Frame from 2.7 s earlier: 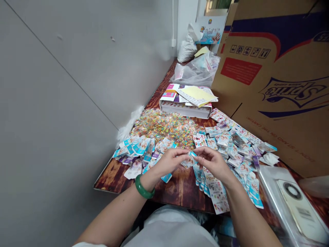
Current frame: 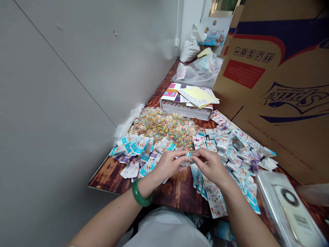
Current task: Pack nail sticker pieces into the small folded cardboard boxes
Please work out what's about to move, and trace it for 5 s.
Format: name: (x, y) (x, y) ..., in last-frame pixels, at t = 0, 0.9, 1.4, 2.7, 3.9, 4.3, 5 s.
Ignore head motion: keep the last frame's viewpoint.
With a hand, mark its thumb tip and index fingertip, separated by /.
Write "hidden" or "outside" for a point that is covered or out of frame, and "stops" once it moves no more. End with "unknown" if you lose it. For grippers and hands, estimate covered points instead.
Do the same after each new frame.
small blue-and-white nail box: (187, 160) (188, 162) (259, 139) hidden hidden hidden hidden
long nail sticker strip: (209, 180) (209, 180) (209, 180) (199, 161) (178, 169) (190, 157) (198, 151)
left hand: (189, 157)/(192, 156) (188, 155)/(187, 154) (180, 160)/(180, 162) (200, 157)/(199, 160) (187, 155)/(185, 161) (186, 163)/(184, 164) (187, 155)/(186, 160)
right hand: (193, 157)/(192, 161) (191, 155)/(189, 154) (263, 129)/(263, 133) (209, 162)/(212, 153) (183, 165)/(182, 154) (195, 153)/(192, 154) (198, 150)/(199, 152)

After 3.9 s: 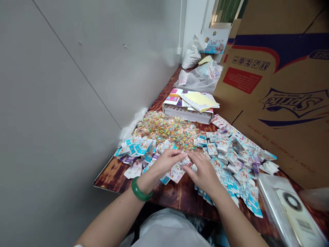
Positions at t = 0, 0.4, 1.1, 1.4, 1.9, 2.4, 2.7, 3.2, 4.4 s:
long nail sticker strip: (180, 169) (191, 158) (199, 152) (204, 157) (189, 171) (198, 165) (202, 162) (195, 162) hidden
small clear packet of beads: (184, 166) (184, 166) (184, 166) (185, 164) (191, 167) hidden hidden hidden hidden
small blue-and-white nail box: hidden hidden hidden (172, 163) (173, 162) (174, 162) (179, 159) (182, 165) (183, 163)
left hand: (189, 156)/(187, 161) (187, 164)/(186, 164) (188, 156)/(187, 161) (184, 172)/(187, 171) (189, 167)/(192, 169) (177, 166)/(177, 157) (182, 162)/(182, 156) (184, 157)/(187, 158) (185, 155)/(185, 158)
right hand: (185, 166)/(184, 155) (196, 154)/(194, 155) (199, 151)/(200, 154) (205, 157)/(205, 154) (189, 169)/(185, 165) (196, 164)/(197, 162) (201, 161)/(200, 159) (193, 161)/(193, 159) (188, 163)/(190, 167)

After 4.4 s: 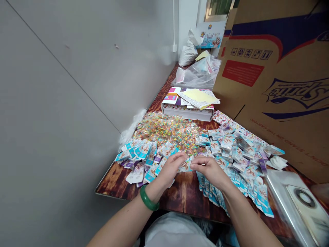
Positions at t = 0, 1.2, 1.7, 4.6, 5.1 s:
bunch of nail sticker strips: (234, 126) (234, 126) (234, 126) hidden (242, 121)
left hand: (187, 156)/(188, 159) (190, 156)/(191, 157) (192, 164)/(192, 159) unknown
right hand: (191, 165)/(193, 169) (191, 159)/(190, 156) (193, 158)/(194, 160) unknown

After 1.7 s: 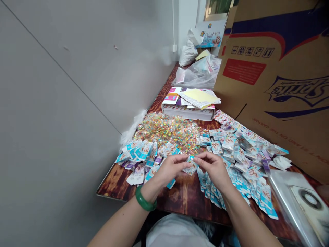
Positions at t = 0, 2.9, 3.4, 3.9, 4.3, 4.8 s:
bunch of nail sticker strips: (235, 126) hidden (243, 121) (259, 82) (225, 130) (193, 175)

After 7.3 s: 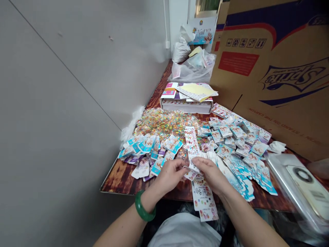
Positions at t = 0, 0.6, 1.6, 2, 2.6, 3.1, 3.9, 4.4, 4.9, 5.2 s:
long nail sticker strip: (192, 169) (198, 170) (197, 169) (209, 164) (204, 164) (199, 170) hidden hidden hidden hidden
small blue-and-white nail box: hidden hidden hidden (177, 171) (183, 168) (187, 174) (189, 173) (190, 171) (190, 167) (187, 170)
left hand: (190, 168)/(188, 172) (190, 162)/(192, 164) (197, 166)/(196, 165) (173, 176)/(183, 169) (180, 165)/(184, 163) (185, 167)/(189, 168) (185, 166)/(189, 168) (188, 166)/(190, 168) (190, 166)/(191, 164) (187, 160)/(190, 161)
right hand: (192, 160)/(191, 167) (199, 166)/(199, 171) (197, 166)/(194, 168) (204, 163)/(206, 166) (204, 163)/(202, 163) (197, 169)/(197, 167) (194, 173)/(191, 176) (196, 170)/(203, 178) (194, 168)/(192, 163) (191, 166)/(189, 164)

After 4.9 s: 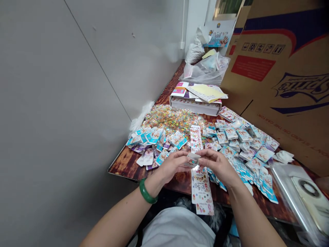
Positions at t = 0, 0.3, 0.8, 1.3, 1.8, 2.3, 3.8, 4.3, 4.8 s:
long nail sticker strip: hidden hidden hidden hidden hidden hidden (199, 163) (193, 166) (194, 154)
left hand: (193, 158)/(194, 157) (191, 153)/(193, 155) (194, 162)/(196, 155) (192, 158)/(191, 156) (190, 165)/(189, 164) (199, 163)/(198, 160) (197, 152)/(193, 155) (193, 150)/(189, 152) (194, 147)/(194, 144)

